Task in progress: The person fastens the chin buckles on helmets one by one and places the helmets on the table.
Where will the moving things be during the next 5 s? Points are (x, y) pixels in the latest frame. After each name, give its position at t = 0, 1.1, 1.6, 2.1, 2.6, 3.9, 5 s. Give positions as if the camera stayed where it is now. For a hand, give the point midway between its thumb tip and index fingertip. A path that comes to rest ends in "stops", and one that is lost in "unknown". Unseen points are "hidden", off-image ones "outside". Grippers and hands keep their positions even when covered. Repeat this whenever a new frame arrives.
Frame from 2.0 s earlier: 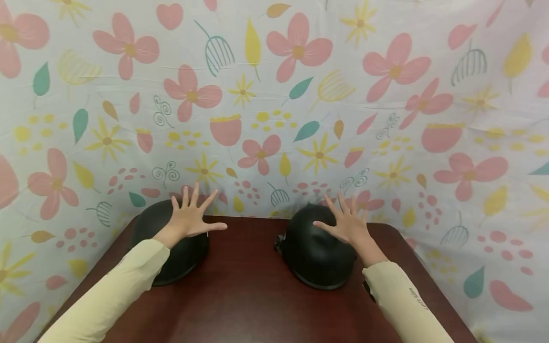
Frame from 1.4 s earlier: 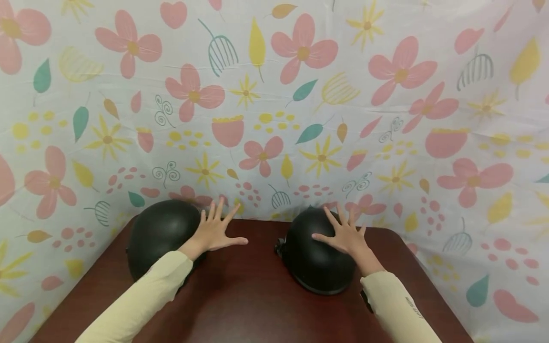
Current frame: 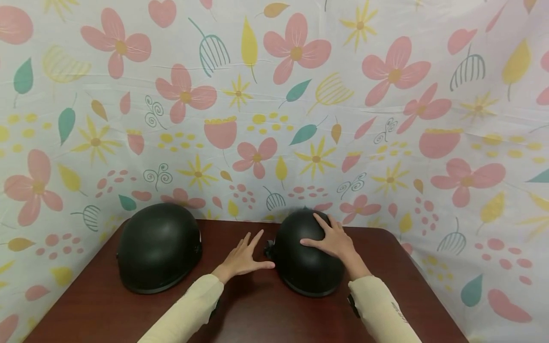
black helmet with chin strap: (309, 252) (290, 254) (290, 255) (290, 256) (291, 257) (273, 251) (270, 248)
left hand: (277, 246) (274, 245) (274, 246) (274, 245) (275, 245) (263, 232) (264, 223)
right hand: (318, 227) (303, 232) stops

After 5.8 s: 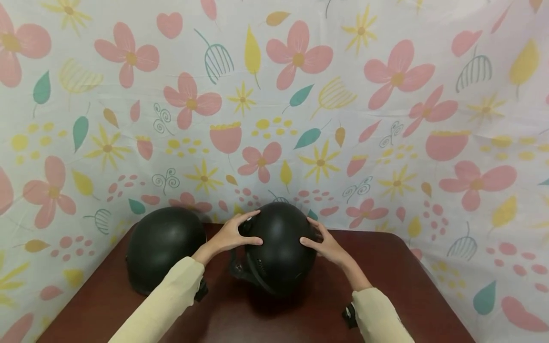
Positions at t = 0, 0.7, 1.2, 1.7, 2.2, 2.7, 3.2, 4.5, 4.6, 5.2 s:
left hand: (270, 225) (277, 221) (276, 220) (270, 220) (270, 217) (271, 217) (274, 216) (276, 218) stops
right hand: (314, 229) (311, 215) (308, 217) (314, 217) (316, 220) (311, 212) (303, 217) (304, 216) (302, 215) (281, 214)

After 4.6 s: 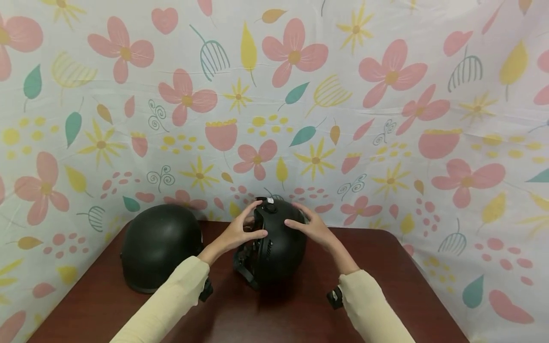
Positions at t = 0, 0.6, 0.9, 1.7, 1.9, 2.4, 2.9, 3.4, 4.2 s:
left hand: (272, 215) (275, 216) (276, 217) (272, 235) (272, 241) (270, 248) (271, 246) (269, 248) (272, 245)
right hand: (298, 212) (276, 211) (277, 212) unknown

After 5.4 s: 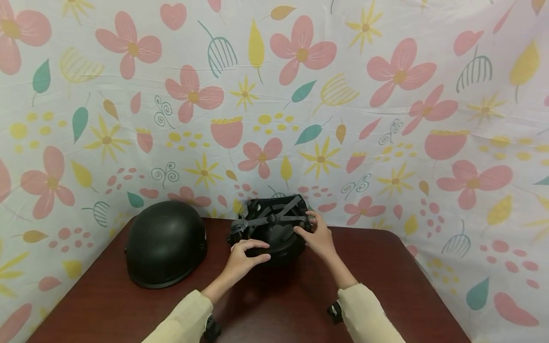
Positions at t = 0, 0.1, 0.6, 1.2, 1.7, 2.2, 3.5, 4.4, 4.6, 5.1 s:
left hand: (279, 252) (279, 253) (275, 254) (265, 248) (259, 243) (251, 235) stops
right hand: (310, 220) (310, 220) (315, 223) (322, 230) (324, 234) (323, 238) (320, 234) (256, 226) (251, 232) (253, 233)

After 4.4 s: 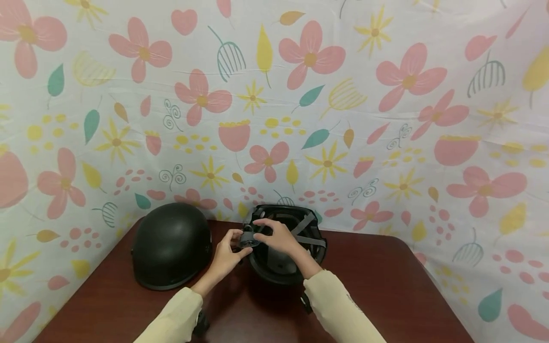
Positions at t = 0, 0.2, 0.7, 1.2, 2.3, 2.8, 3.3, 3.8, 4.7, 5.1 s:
left hand: (257, 240) (257, 240) (255, 237) (244, 231) (250, 238) (250, 235) (253, 236) (255, 237) (250, 231) (248, 224)
right hand: (262, 229) (257, 235) (259, 236) (269, 230) (279, 238) (266, 240) (266, 230) (267, 229) (278, 228) (283, 225)

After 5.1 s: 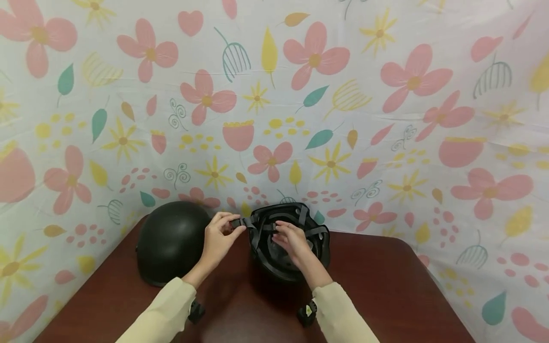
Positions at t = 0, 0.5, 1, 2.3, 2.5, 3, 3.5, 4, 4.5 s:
left hand: (251, 223) (258, 217) (262, 216) (268, 230) (269, 231) (271, 234) (272, 234) (273, 235) (272, 241)
right hand: (286, 225) (282, 219) (278, 221) (283, 225) (283, 227) (281, 230) (276, 231) (279, 233) (292, 234)

